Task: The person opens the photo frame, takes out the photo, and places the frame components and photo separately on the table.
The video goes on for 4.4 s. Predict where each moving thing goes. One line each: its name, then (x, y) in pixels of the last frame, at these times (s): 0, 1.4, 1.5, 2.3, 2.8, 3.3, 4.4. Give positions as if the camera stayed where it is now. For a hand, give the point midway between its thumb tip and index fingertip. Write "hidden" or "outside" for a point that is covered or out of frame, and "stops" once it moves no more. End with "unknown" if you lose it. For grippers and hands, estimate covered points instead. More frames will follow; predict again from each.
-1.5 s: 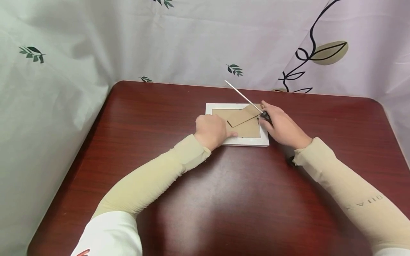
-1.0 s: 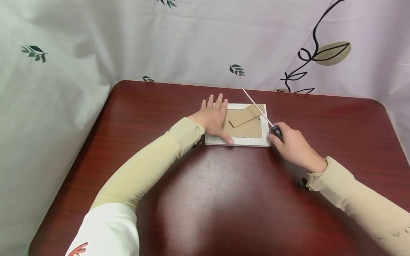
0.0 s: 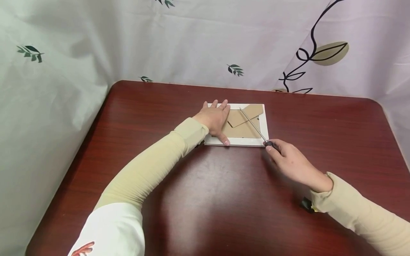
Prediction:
right hand: (265, 148) (267, 144) (267, 144) (263, 138) (261, 139) stops

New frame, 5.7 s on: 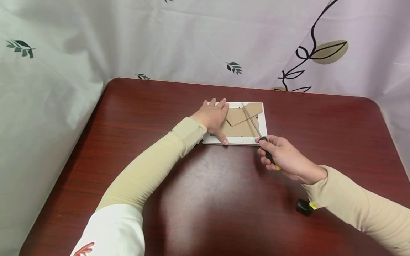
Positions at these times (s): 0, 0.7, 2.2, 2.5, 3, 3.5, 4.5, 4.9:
screwdriver with black and yellow handle: (260, 136) (265, 133) (254, 142) (255, 142) (255, 137) (257, 131) (256, 119) (255, 115)
left hand: (226, 122) (224, 119) (215, 118) (216, 119) (215, 120) (213, 123) (213, 138) (216, 140)
right hand: (256, 144) (259, 145) (255, 147) (255, 149) (258, 141) (259, 133) (259, 127) (258, 122)

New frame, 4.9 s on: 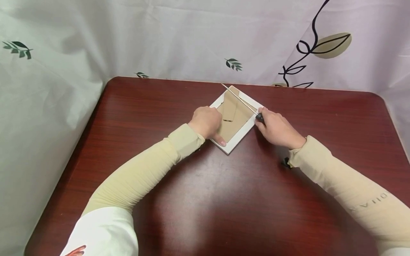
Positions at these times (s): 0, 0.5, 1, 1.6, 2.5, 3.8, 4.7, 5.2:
screwdriver with black and yellow handle: (254, 112) (252, 107) (250, 103) (247, 101) (248, 98) (257, 128) (252, 128) (250, 130)
left hand: (215, 139) (219, 138) (225, 137) (231, 140) (234, 141) (217, 117) unknown
right hand: (258, 120) (255, 115) (253, 111) (250, 107) (249, 106) (256, 139) (253, 135) (250, 138)

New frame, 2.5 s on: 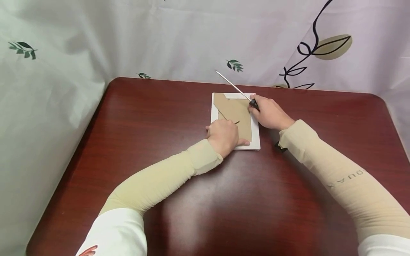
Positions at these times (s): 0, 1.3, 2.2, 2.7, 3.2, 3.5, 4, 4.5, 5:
screwdriver with black and yellow handle: (249, 99) (257, 128) (253, 128) (251, 131) stops
left hand: (235, 141) (218, 117) unknown
right hand: (250, 107) (257, 140) (254, 135) (251, 139) stops

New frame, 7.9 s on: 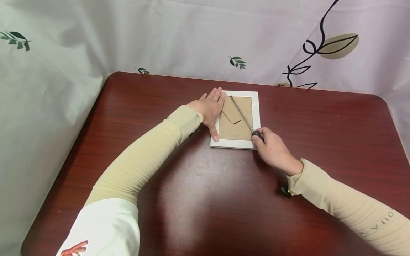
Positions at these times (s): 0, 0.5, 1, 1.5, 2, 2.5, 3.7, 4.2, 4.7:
screwdriver with black and yellow handle: (252, 130) (252, 130) (250, 136) (246, 148) (244, 151) (246, 147) (260, 121) (261, 113) (259, 106)
right hand: (254, 136) (254, 136) (248, 142) (242, 158) (239, 163) (242, 158) (261, 126) (263, 116) (260, 109)

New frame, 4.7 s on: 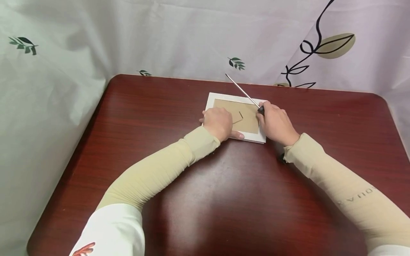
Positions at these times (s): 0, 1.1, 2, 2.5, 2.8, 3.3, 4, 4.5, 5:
screwdriver with black and yellow handle: (258, 106) (267, 103) (256, 133) (249, 139) (247, 138) (245, 139) stops
left hand: (229, 128) (223, 120) (222, 115) (220, 122) stops
right hand: (259, 109) (264, 108) (252, 144) (246, 149) (243, 149) (241, 148) (239, 151) stops

